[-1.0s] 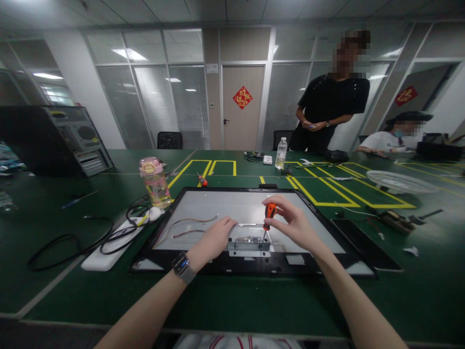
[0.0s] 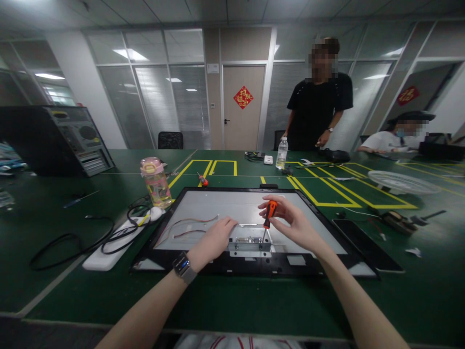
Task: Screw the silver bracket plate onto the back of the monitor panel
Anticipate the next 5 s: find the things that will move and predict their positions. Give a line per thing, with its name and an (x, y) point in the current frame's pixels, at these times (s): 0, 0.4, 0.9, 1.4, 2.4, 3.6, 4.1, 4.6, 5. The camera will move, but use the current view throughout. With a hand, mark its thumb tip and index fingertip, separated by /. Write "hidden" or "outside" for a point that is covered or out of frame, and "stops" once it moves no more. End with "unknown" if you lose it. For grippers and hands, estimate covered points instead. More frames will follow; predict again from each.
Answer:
orange and black screwdriver: (268, 220) (268, 220) (270, 220) (270, 220) (255, 219) (246, 221) stops
right hand: (269, 219)/(264, 201) (269, 216)/(264, 197) (269, 219)/(264, 199) (271, 218)/(266, 199) (257, 214)/(262, 200) (250, 214)/(245, 203) (255, 211)/(248, 201) (253, 216)/(246, 200) (253, 217)/(246, 202)

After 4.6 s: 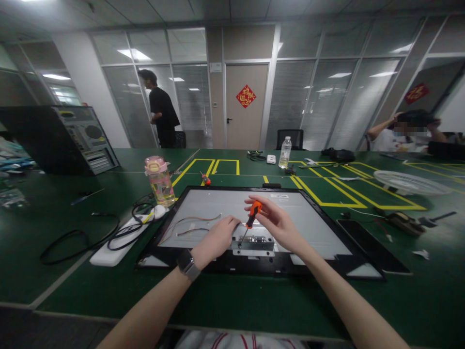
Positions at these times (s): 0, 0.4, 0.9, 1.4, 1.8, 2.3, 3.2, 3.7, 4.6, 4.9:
orange and black screwdriver: (251, 220) (251, 221) (251, 221) (252, 219) (249, 223) (270, 210) (270, 216) (273, 221) stops
right hand: (256, 215)/(250, 199) (257, 216)/(250, 201) (255, 218)/(250, 205) (255, 216)/(251, 196) (252, 224)/(247, 204) (272, 197)/(275, 188) (264, 206)/(267, 195) (276, 208)/(272, 204) (275, 212)/(271, 199) (276, 214)/(273, 203)

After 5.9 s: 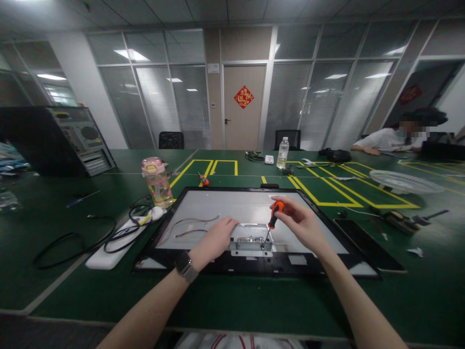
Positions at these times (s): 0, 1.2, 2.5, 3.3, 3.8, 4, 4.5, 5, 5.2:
orange and black screwdriver: (273, 221) (272, 221) (273, 219) (295, 220) (303, 225) stops
silver bracket plate: (251, 240) (251, 240) (251, 240) (251, 240) (251, 239) (250, 236) (249, 228) (250, 228) (252, 236)
left hand: (225, 233)/(240, 226) (226, 232)/(241, 225) (225, 233)/(241, 226) (230, 226)/(237, 220) (235, 248)/(240, 222) (235, 243)/(240, 220) (235, 234)/(239, 216) (236, 235)/(239, 213) (236, 244)/(240, 219)
right hand: (276, 213)/(271, 199) (274, 216)/(269, 200) (276, 215)/(273, 194) (284, 223)/(278, 210) (272, 246)/(262, 221) (273, 242)/(264, 221) (269, 234)/(262, 220) (269, 234)/(264, 217) (273, 243)/(266, 225)

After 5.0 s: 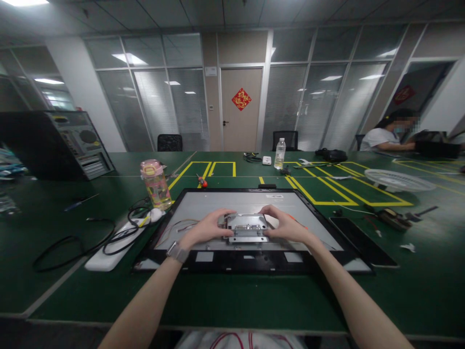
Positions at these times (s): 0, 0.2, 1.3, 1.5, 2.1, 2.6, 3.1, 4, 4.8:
orange and black screwdriver: (298, 224) (298, 224) (298, 224) (298, 224) (298, 224) (298, 224) (296, 223) (246, 208) (258, 218)
silver bracket plate: (247, 228) (250, 236) (249, 239) stops
left hand: (233, 235)/(237, 213) (233, 244)/(238, 219) (232, 246)/(239, 225) (232, 246)/(240, 226) (238, 244)/(243, 229) (237, 246)/(246, 232) (235, 228)/(239, 219) (246, 196)/(239, 184) (261, 213)/(256, 197)
right hand: (267, 233)/(261, 216) (270, 242)/(263, 224) (270, 246)/(261, 224) (269, 245)/(260, 224) (266, 244)/(258, 225) (261, 245)/(254, 227) (286, 220)/(288, 214) (264, 236)/(256, 221) (264, 248)/(256, 224)

